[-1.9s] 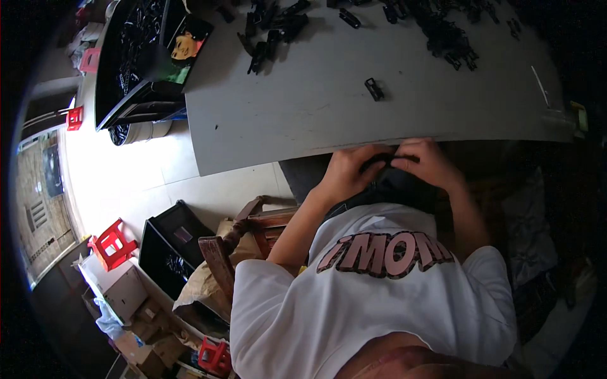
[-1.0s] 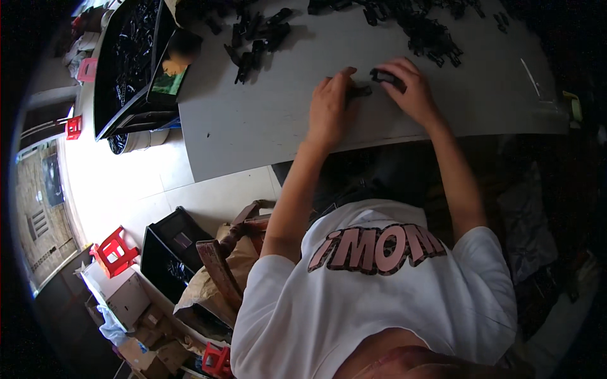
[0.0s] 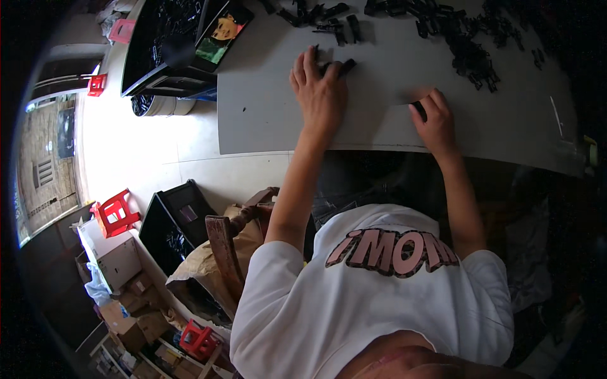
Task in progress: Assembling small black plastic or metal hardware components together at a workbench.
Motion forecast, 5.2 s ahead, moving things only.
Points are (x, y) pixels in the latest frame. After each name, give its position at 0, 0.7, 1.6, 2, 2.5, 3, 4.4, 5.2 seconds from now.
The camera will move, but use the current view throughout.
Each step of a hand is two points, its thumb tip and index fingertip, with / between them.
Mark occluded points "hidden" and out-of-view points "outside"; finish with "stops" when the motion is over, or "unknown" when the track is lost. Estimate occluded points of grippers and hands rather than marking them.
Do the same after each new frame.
small black slotted clip frame: (397, 104) (397, 107) (383, 120) (392, 131) hidden hidden hidden hidden
curved black clip cover: (419, 111) (407, 111) (393, 126) (403, 132) hidden hidden hidden hidden
long black forked clip body: (339, 68) (371, 106) (371, 118) (379, 126) (351, 135) hidden hidden hidden
long black forked clip body: hidden (318, 78) (318, 78) (318, 78) (318, 78) (323, 75) (345, 102) (357, 105)
small black slotted clip frame: hidden hidden hidden hidden (476, 84) (405, 96) (396, 98) (373, 105)
left hand: (340, 77)/(335, 61) (371, 117)/(373, 102) (373, 126)/(377, 110) (381, 127)/(387, 107) (355, 120)/(354, 123) (320, 92)/(314, 73) (349, 104)/(345, 88) (359, 113)/(358, 95)
right hand: (412, 105)/(414, 91) (401, 117)/(401, 101) (389, 129)/(385, 110) (392, 143)/(393, 133) (465, 84)/(472, 82) (409, 93)/(409, 91) (413, 92)/(400, 81) (385, 112)/(378, 96)

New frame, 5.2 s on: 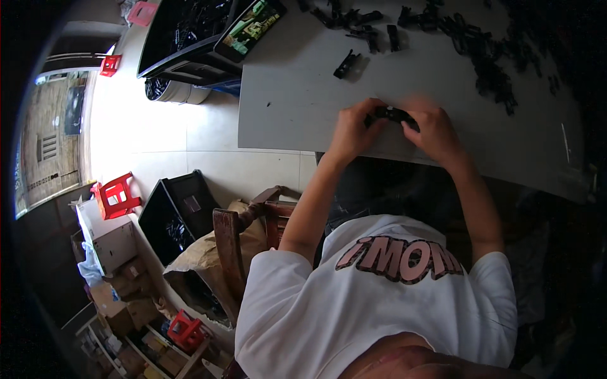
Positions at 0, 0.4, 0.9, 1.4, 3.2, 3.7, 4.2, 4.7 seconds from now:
long black forked clip body: (381, 113) (381, 112) (381, 118) (373, 126) hidden hidden hidden hidden
long black forked clip body: (347, 64) (347, 64) (347, 64) (347, 64) (368, 94) (377, 111) (381, 116) (384, 123)
small black slotted clip frame: hidden hidden hidden (491, 94) (423, 102) stops
curved black clip cover: hidden hidden hidden hidden hidden (431, 112) (449, 124) (431, 107)
left hand: (381, 121)/(383, 103) (384, 120)/(385, 104) (385, 123)/(388, 107) (376, 114)/(375, 113) (363, 98)/(361, 83) (374, 120)/(379, 113) (382, 125)/(379, 116) (381, 126)/(381, 115)
right hand: (407, 123)/(402, 107) (406, 125)/(401, 108) (395, 133)/(400, 128) (475, 88)/(483, 88) (462, 63)/(465, 50) (430, 114)/(433, 110) (447, 126)/(454, 115) (427, 109)/(426, 94)

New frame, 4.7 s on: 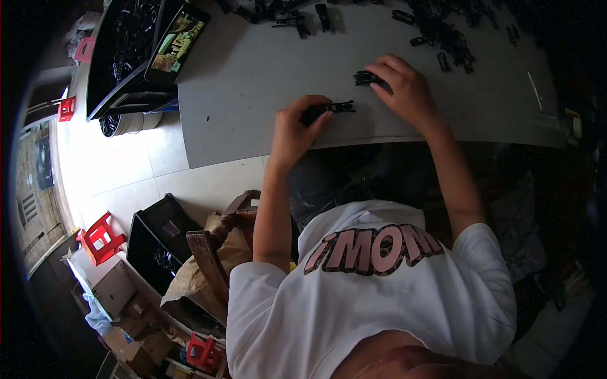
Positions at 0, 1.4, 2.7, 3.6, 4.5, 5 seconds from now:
long black forked clip body: (328, 110) (365, 158) hidden hidden hidden hidden
long black forked clip body: hidden hidden hidden (318, 47) (340, 90) (343, 92)
small black slotted clip frame: (418, 41) (415, 41) (395, 62) (391, 70) (359, 89) hidden
curved black clip cover: hidden hidden (398, 39) (403, 74) (374, 93) hidden
left hand: (327, 113)/(325, 101) (368, 158)/(375, 143) (326, 61)/(326, 40) (311, 57)/(311, 46) (349, 99)/(345, 82) (354, 97)/(351, 79)
right hand: (375, 84)/(371, 68) (416, 49)/(414, 42) (394, 38)/(394, 23) (401, 77)/(394, 62) (373, 96)/(367, 78) (364, 98)/(357, 80)

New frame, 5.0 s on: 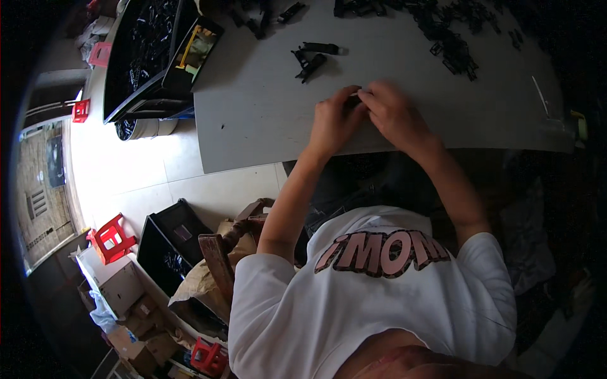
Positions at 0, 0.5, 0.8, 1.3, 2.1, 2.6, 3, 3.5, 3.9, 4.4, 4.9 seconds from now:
long black forked clip body: (351, 102) (360, 102) (314, 96) hidden hidden hidden hidden hidden hidden hidden hidden
long black forked clip body: (312, 66) (312, 66) (312, 66) (312, 68) (336, 93) (350, 95) (348, 91) (348, 92) stops
small black slotted clip frame: hidden hidden hidden (421, 73) (390, 71) (392, 70) (391, 70) (381, 78) (360, 88) (360, 91) (360, 97)
curved black clip cover: hidden hidden hidden hidden hidden (402, 29) (413, 72) (393, 80) (377, 90) (376, 96) (379, 99)
left hand: (361, 108)/(358, 90) (353, 103)/(357, 95) (321, 93)/(322, 82) (314, 78)/(309, 67) (344, 91)/(332, 87) (356, 90)/(350, 81) (353, 91)/(349, 84) (356, 95)/(351, 82) stops
right hand: (371, 108)/(363, 91) (404, 88)/(406, 87) (443, 76)/(445, 66) (446, 73)/(436, 57) (391, 72)/(391, 60) (397, 36)/(402, 27) (408, 74)/(397, 61) (393, 83)/(387, 68) (375, 95)/(368, 78) (376, 98)/(368, 81) (375, 103)/(367, 86)

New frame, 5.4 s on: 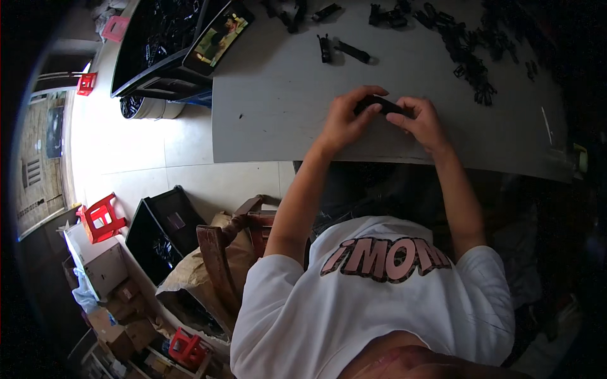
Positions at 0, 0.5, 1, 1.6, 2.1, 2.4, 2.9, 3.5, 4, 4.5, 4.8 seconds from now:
long black forked clip body: (372, 102) (358, 94) hidden hidden hidden hidden hidden hidden hidden hidden hidden
long black forked clip body: (354, 52) (354, 52) (357, 55) (363, 91) (371, 95) (365, 97) (376, 97) (372, 97) (374, 112) stops
curved black clip cover: hidden hidden (397, 45) (397, 45) (397, 45) (397, 45) (417, 69) (408, 112) (399, 117) (395, 120) (402, 123)
small black slotted clip frame: hidden hidden hidden (428, 79) (419, 88) (399, 106) (405, 108) (399, 110) (387, 111) (385, 113) (390, 116)
left hand: (378, 105)/(383, 93) (366, 88)/(362, 81) (370, 71)/(365, 62) (359, 104)/(354, 91) (366, 107)/(362, 93) (360, 109)/(356, 95) (366, 108)/(365, 95) (364, 108)/(362, 93) (377, 119)/(376, 102) (380, 121)/(381, 104) (382, 120)/(380, 104)
right hand: (386, 118)/(392, 119) (405, 37)/(406, 28) (430, 65)/(432, 50) (448, 88)/(448, 78) (423, 87)/(420, 77) (411, 91)/(409, 85) (420, 70)/(417, 55) (408, 115)/(402, 102) (395, 120)/(392, 102) (395, 122)/(390, 105) (397, 124)/(392, 107)

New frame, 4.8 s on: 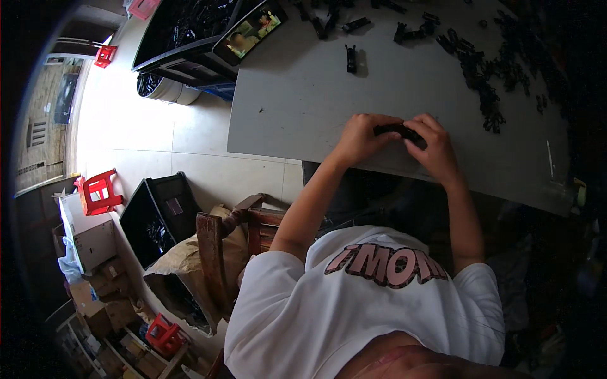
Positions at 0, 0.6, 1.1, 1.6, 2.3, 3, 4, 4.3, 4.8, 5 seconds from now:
long black forked clip body: (389, 129) (390, 129) (391, 164) hidden hidden hidden hidden hidden hidden hidden
long black forked clip body: (351, 59) (351, 59) (351, 59) (351, 59) (356, 71) stops
curved black clip cover: (415, 138) (408, 142) (416, 173) hidden hidden hidden hidden hidden hidden hidden
small black slotted clip frame: hidden hidden hidden hidden (464, 126) (434, 130) (407, 122) (412, 118) (416, 117) (418, 122)
left hand: (396, 135)/(396, 119) (397, 135)/(399, 121) (398, 171)/(405, 157) (368, 99)/(372, 81) (356, 87)/(357, 81) (360, 91)/(359, 83) stops
right hand: (409, 140)/(407, 123) (404, 144)/(404, 126) (405, 176)/(412, 173) (451, 144)/(451, 137) (460, 133)/(458, 136) (441, 117)/(440, 125) (414, 125)/(412, 111) (415, 124)/(414, 109) (423, 127)/(426, 111) (428, 119)/(432, 100)

